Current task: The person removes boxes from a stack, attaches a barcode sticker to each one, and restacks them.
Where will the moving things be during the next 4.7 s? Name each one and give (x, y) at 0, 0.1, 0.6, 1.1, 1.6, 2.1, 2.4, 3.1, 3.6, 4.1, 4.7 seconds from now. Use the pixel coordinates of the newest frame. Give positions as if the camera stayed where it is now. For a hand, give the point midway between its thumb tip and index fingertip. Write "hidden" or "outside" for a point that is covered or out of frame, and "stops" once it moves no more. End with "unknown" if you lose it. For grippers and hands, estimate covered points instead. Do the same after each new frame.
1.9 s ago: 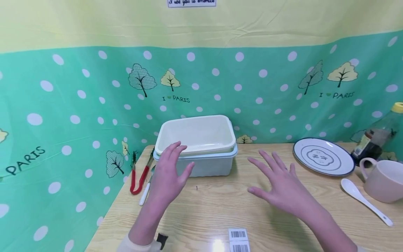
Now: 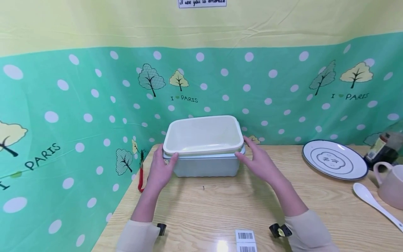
white plastic box: (203, 137) (204, 136) (203, 136) (203, 137) (203, 136) (204, 135) (204, 134) (203, 130) (202, 128) (208, 128) (229, 131)
left hand: (167, 148) (168, 149) (167, 147) (168, 146) (167, 144) (165, 141) (164, 140) (159, 136) (150, 135) (154, 136) (173, 138)
right hand: (238, 144) (238, 143) (237, 142) (235, 141) (237, 140) (240, 136) (242, 134) (247, 130) (250, 128) (259, 129) (283, 137)

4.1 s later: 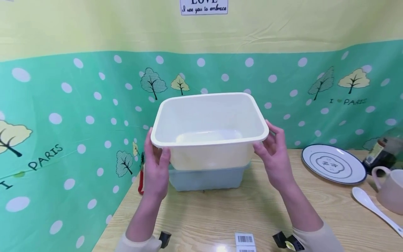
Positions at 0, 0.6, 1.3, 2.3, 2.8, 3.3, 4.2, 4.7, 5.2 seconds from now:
white plastic box: (209, 130) (229, 134) (259, 139) (300, 146) (315, 148) (309, 155) (299, 165) (301, 172) (301, 173)
left hand: (156, 138) (174, 140) (203, 140) (238, 142) (251, 142) (250, 145) (249, 155) (252, 163) (251, 165)
right hand: (259, 132) (282, 140) (317, 148) (371, 161) (390, 165) (375, 167) (353, 173) (355, 177) (353, 182)

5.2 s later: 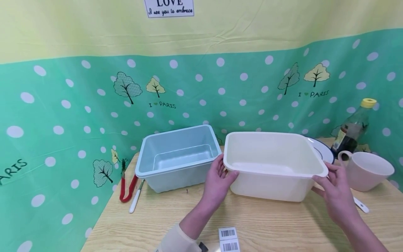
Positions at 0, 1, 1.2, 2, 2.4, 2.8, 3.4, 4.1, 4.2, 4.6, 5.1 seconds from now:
barcode sticker: (228, 233) (228, 233) (228, 233) (228, 233) (228, 233) (228, 233) (229, 226) (224, 210) (223, 208) (224, 202) (225, 212)
barcode sticker backing sheet: (229, 241) (229, 241) (229, 241) (229, 241) (229, 241) (229, 241) (231, 235) (226, 220) (225, 218) (225, 213) (226, 219)
left hand: (228, 162) (220, 169) (217, 173) (208, 192) (212, 211) (216, 227) (219, 229) (218, 215) (217, 212) (217, 213) (220, 215)
right hand: (319, 169) (340, 164) (334, 165) (250, 188) (230, 209) (232, 222) (230, 232) (228, 221) (228, 217) (228, 212) (222, 218)

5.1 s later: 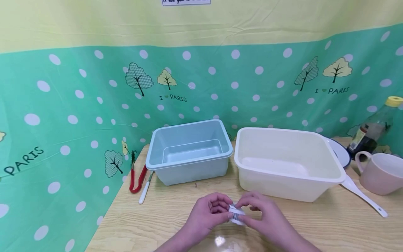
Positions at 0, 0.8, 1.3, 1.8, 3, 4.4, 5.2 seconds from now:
barcode sticker: (236, 209) (238, 215) (240, 212) (243, 206) (246, 195) (234, 223) (243, 227)
barcode sticker backing sheet: (237, 216) (241, 225) (240, 223) (237, 215) (228, 204) (222, 221) (222, 217)
left hand: (231, 212) (236, 219) (234, 216) (231, 213) (220, 203) (231, 214) (233, 221)
right hand: (234, 215) (235, 216) (239, 212) (243, 206) (252, 196) (239, 218) (238, 221)

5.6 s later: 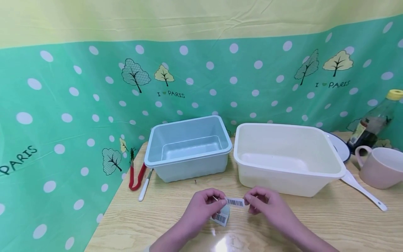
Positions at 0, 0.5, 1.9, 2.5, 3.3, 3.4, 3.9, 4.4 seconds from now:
barcode sticker: (236, 202) (237, 200) (261, 184) (261, 181) stops
barcode sticker backing sheet: (220, 216) (221, 216) (217, 204) stops
left hand: (225, 204) (227, 202) (255, 189) (255, 187) (255, 188) (256, 188) (259, 190) (255, 190)
right hand: (243, 200) (244, 201) (267, 192) (266, 190) (271, 189) (272, 189) (271, 192) (264, 196)

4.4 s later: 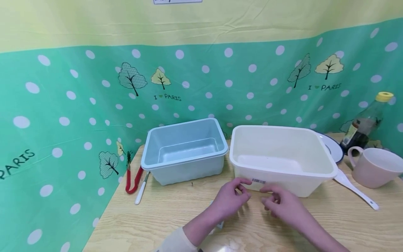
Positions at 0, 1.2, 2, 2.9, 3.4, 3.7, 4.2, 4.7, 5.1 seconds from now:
barcode sticker backing sheet: (220, 225) (220, 225) (215, 214) (222, 206) (222, 206) (224, 210) (224, 212) (220, 203) (218, 200)
left hand: (251, 191) (215, 196) (211, 209) (216, 201) (216, 200) (219, 202) (220, 204) (217, 202) (213, 196)
right hand: (259, 197) (230, 204) (223, 211) (223, 206) (222, 205) (219, 212) (218, 216) (220, 215) (222, 213)

